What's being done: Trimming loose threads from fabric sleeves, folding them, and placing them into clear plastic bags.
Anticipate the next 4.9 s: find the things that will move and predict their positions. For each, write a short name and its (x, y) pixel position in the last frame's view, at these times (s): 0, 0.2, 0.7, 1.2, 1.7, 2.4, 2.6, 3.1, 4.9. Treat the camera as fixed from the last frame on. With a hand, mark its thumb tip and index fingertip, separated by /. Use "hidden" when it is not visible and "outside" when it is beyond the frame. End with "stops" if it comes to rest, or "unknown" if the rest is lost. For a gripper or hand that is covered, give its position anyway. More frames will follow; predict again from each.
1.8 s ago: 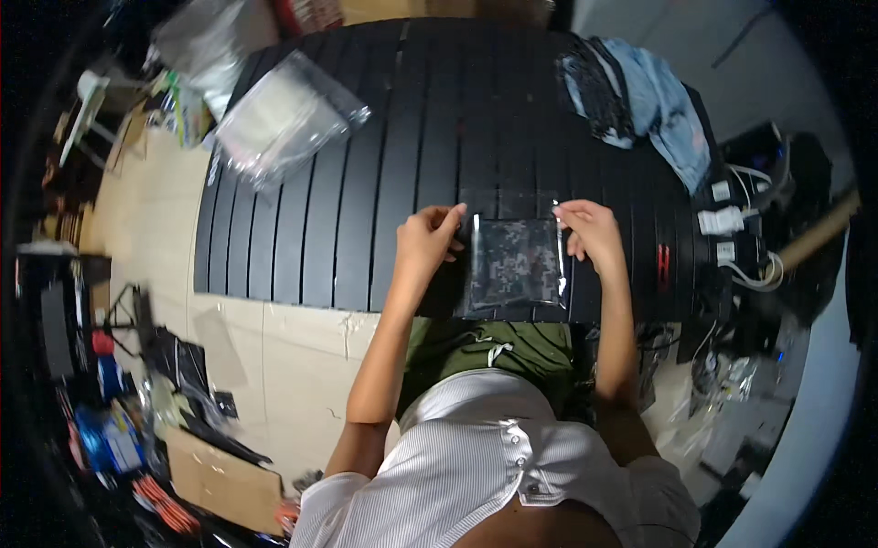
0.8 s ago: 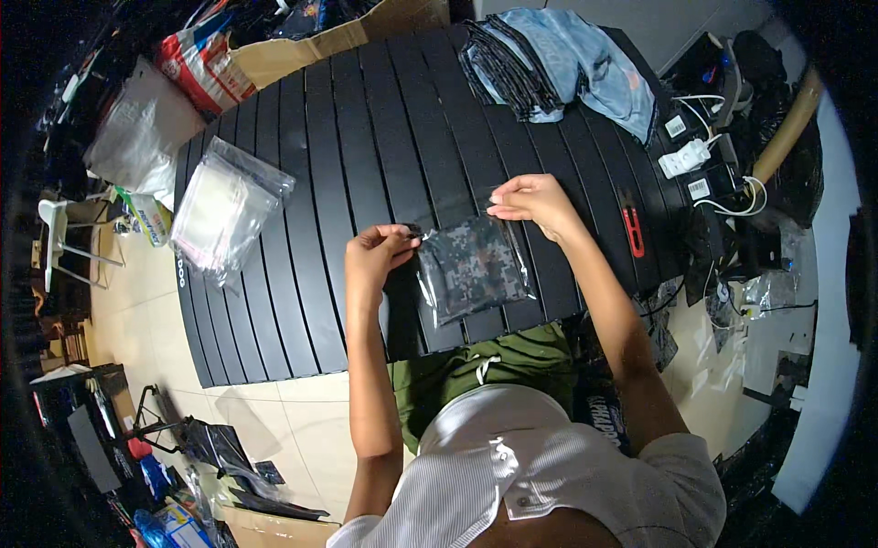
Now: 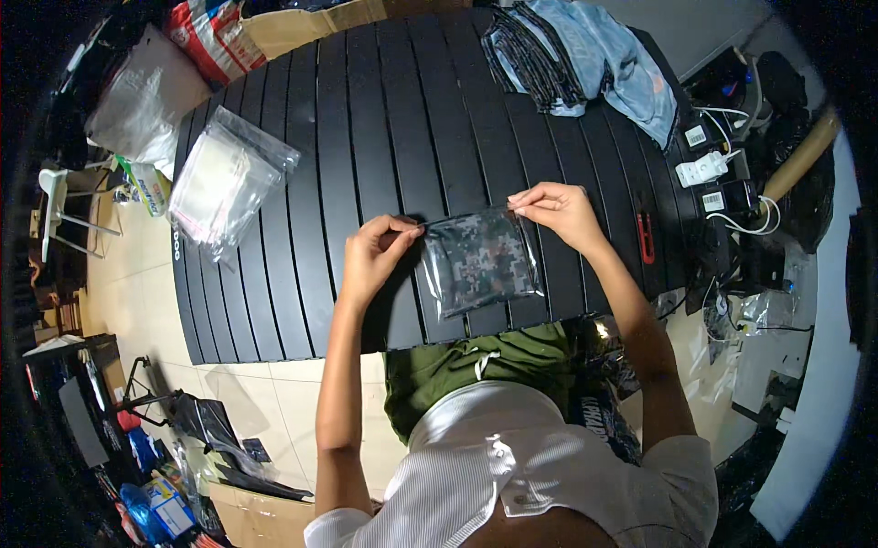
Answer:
camouflage sleeves in clear plastic bag: (480, 259) (479, 262) (476, 266) (472, 266) (482, 259) (491, 227) (494, 224) (496, 226) hidden
left hand: (409, 231)/(410, 228) (409, 239)/(411, 234) (414, 255)/(416, 246) (404, 263)/(409, 253) (435, 249)/(426, 235) (496, 241)/(477, 203) (495, 241)/(476, 202) (490, 240)/(474, 201) (583, 299)/(585, 280)
right hand: (522, 209)/(517, 204) (526, 214)/(520, 211) (529, 220)/(522, 214) (543, 234)/(525, 226) (536, 240)/(538, 223) (504, 246)/(493, 207) (501, 246)/(491, 206) (501, 245)/(492, 204) (613, 360)/(613, 356)

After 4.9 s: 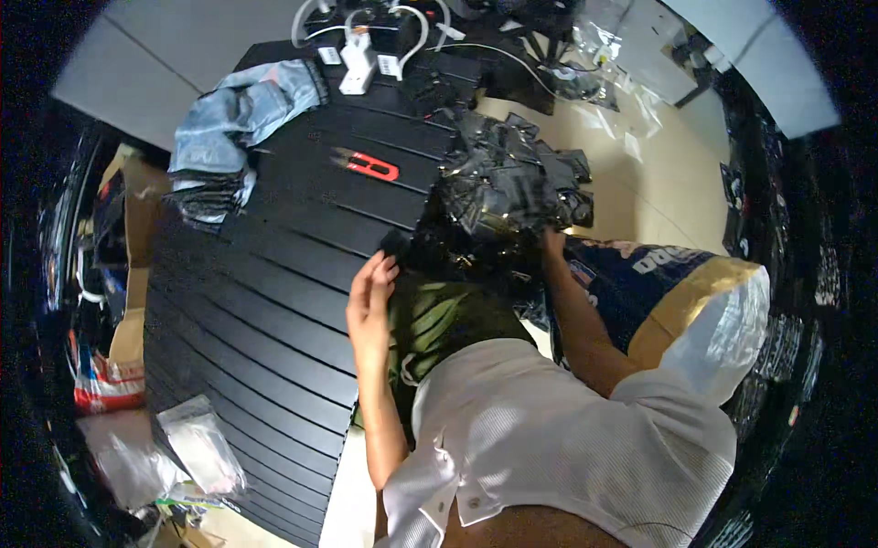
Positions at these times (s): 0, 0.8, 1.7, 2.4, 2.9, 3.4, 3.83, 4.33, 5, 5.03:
pair of light blue sleeves: hidden hidden (105, 276) (213, 399) (266, 345) (204, 377) (308, 339) (303, 346) (303, 320) (304, 318)
light blue sleeve with orange logo: hidden hidden hidden (311, 190) (264, 77) (264, 87) stops
left hand: (394, 260)/(395, 237) (276, 381)/(273, 370) (270, 303)/(200, 317) (187, 516)/(159, 470) (209, 404)/(200, 392) (180, 495)/(172, 474) (303, 457)/(299, 453) (251, 407)/(256, 409) (305, 433)/(308, 435) (310, 436)/(311, 440)
right hand: (588, 202)/(586, 198) (272, 175)/(261, 171) (49, 277)/(51, 273) (302, 192)/(272, 190) (222, 152)/(209, 123) (160, 227)/(149, 234) (295, 211)/(296, 192) (369, 174)/(374, 166) (361, 181)/(363, 168) (369, 190)/(373, 174)

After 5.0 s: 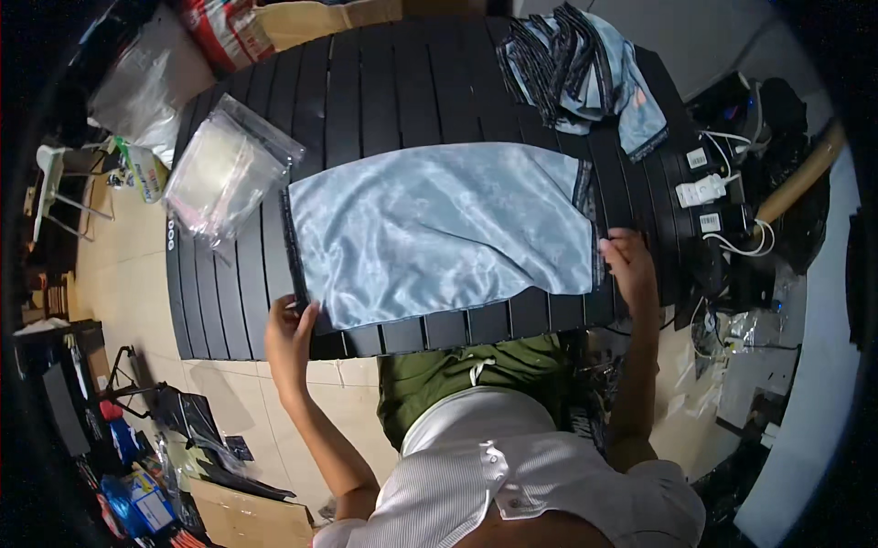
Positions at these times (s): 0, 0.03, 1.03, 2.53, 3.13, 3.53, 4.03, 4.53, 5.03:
red thread snips: hidden hidden (659, 241) (435, 311) (421, 299) (418, 297) (437, 303) (438, 316) (417, 308)
pair of light blue sleeves: (442, 233) (445, 234) (472, 257) (466, 255) (466, 257) (460, 255) stops
left hand: (307, 297)/(300, 297) (308, 304)/(299, 305) (314, 277)/(311, 259) (391, 315)/(368, 271) (396, 321)/(366, 274) (394, 319)/(377, 283) (380, 314)/(369, 296) (389, 319)/(368, 298) (390, 319)/(361, 289)
right hand: (607, 241)/(608, 230) (603, 251)/(608, 243) (647, 232)/(663, 238) (412, 325)/(428, 304) (405, 315)/(426, 308) (409, 306)/(433, 310) (413, 319)/(439, 313) (414, 329)/(440, 318) (405, 323)/(429, 318)

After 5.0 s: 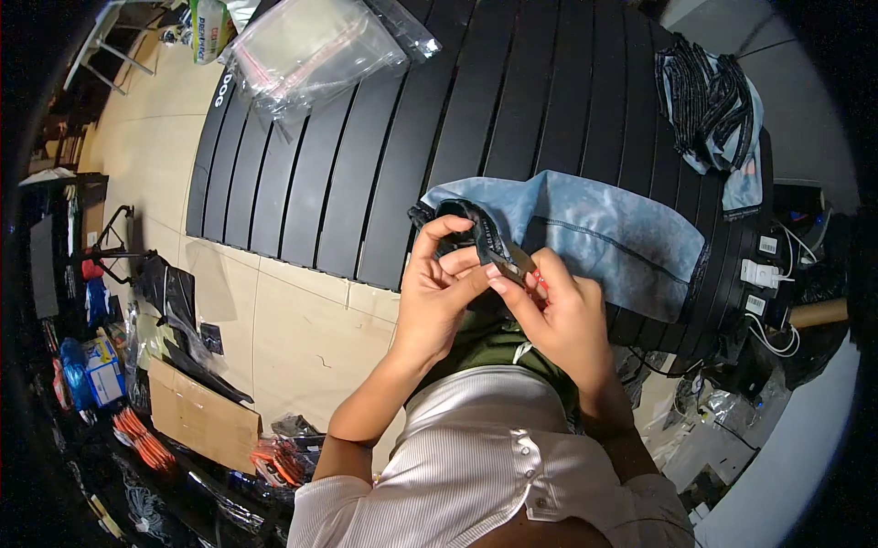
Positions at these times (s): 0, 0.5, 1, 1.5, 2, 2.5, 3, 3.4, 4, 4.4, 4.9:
red thread snips: (523, 270) (553, 281) (518, 274) (704, 285) (716, 317) (820, 316) (665, 271) (646, 272) (600, 274) (558, 277) (584, 291)
pair of light blue sleeves: (579, 233) (578, 234) (581, 234) (573, 244) (597, 246) (772, 330) (580, 188) (575, 197) (612, 226) stops
left hand: (491, 271)/(466, 223) (483, 262)/(477, 244) (478, 258)/(461, 224) (375, 217)/(383, 202) (633, 203)/(642, 187) (843, 271)/(821, 257) (382, 179)/(395, 184) (398, 207)/(416, 213) (522, 256)/(527, 249) (533, 274)/(540, 260) (530, 272)/(536, 253)
right hand: (505, 280)/(531, 285) (523, 282)/(552, 286) (502, 289)/(533, 287) (689, 270)/(699, 287) (712, 293)/(716, 294) (819, 294)/(822, 294) (651, 267)/(685, 251) (701, 247)/(704, 244) (583, 294)/(588, 289) (541, 291)/(563, 282) (567, 294)/(582, 286)

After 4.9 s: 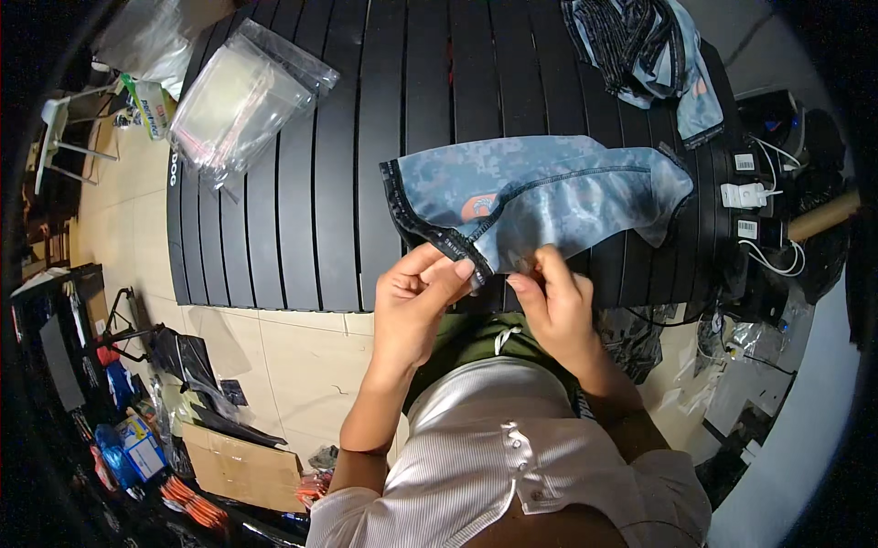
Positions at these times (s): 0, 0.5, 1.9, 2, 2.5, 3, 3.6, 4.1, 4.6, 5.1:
red thread snips: (525, 269) (499, 269) (504, 263) (504, 262) (517, 272) (498, 265) (520, 275) (541, 285) hidden hidden
left hand: (460, 265)/(464, 244) (457, 266)/(460, 235) (468, 269)/(463, 230) (469, 270)/(464, 232) (462, 264)/(451, 228) (469, 271)/(456, 231) (448, 257)/(441, 225) (420, 242)/(433, 230) (392, 240)/(412, 232) (382, 250)/(404, 236)
right hand: (506, 277)/(524, 264) (480, 289)/(510, 275) (492, 283)/(512, 273) (493, 280)/(514, 272) (501, 284)/(520, 276) (490, 276)/(509, 272) (484, 390)/(496, 358) (519, 303)/(503, 257) (431, 325)/(408, 289) (430, 367)/(400, 365)

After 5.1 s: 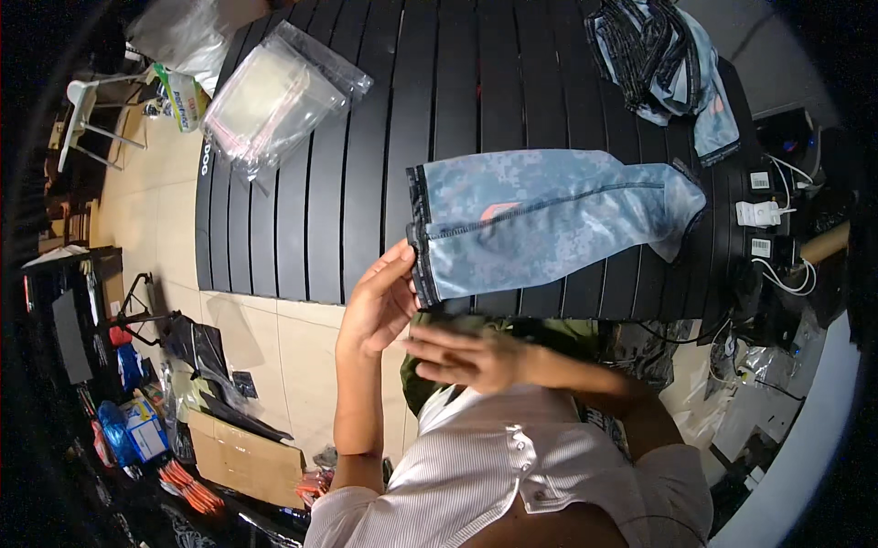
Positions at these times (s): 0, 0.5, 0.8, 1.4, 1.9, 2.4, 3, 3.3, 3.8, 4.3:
red thread snips: hidden hidden (504, 300) (505, 279) (518, 289) (511, 276) (522, 279) (506, 281) (506, 277) (498, 277)
left hand: (409, 248)/(430, 237) (422, 258)/(434, 245) (459, 282)/(456, 256) (477, 283)/(456, 244) (482, 285)/(469, 235) (480, 288)/(470, 244) (469, 280)/(464, 245) (465, 277)/(453, 235) stops
right hand: (445, 366)/(417, 360) (469, 349)/(467, 308) (486, 313)/(502, 297) (492, 289)/(508, 290) (502, 298)/(524, 294) (497, 286)/(517, 283) (502, 289)/(524, 280) (487, 295)/(521, 288) stops

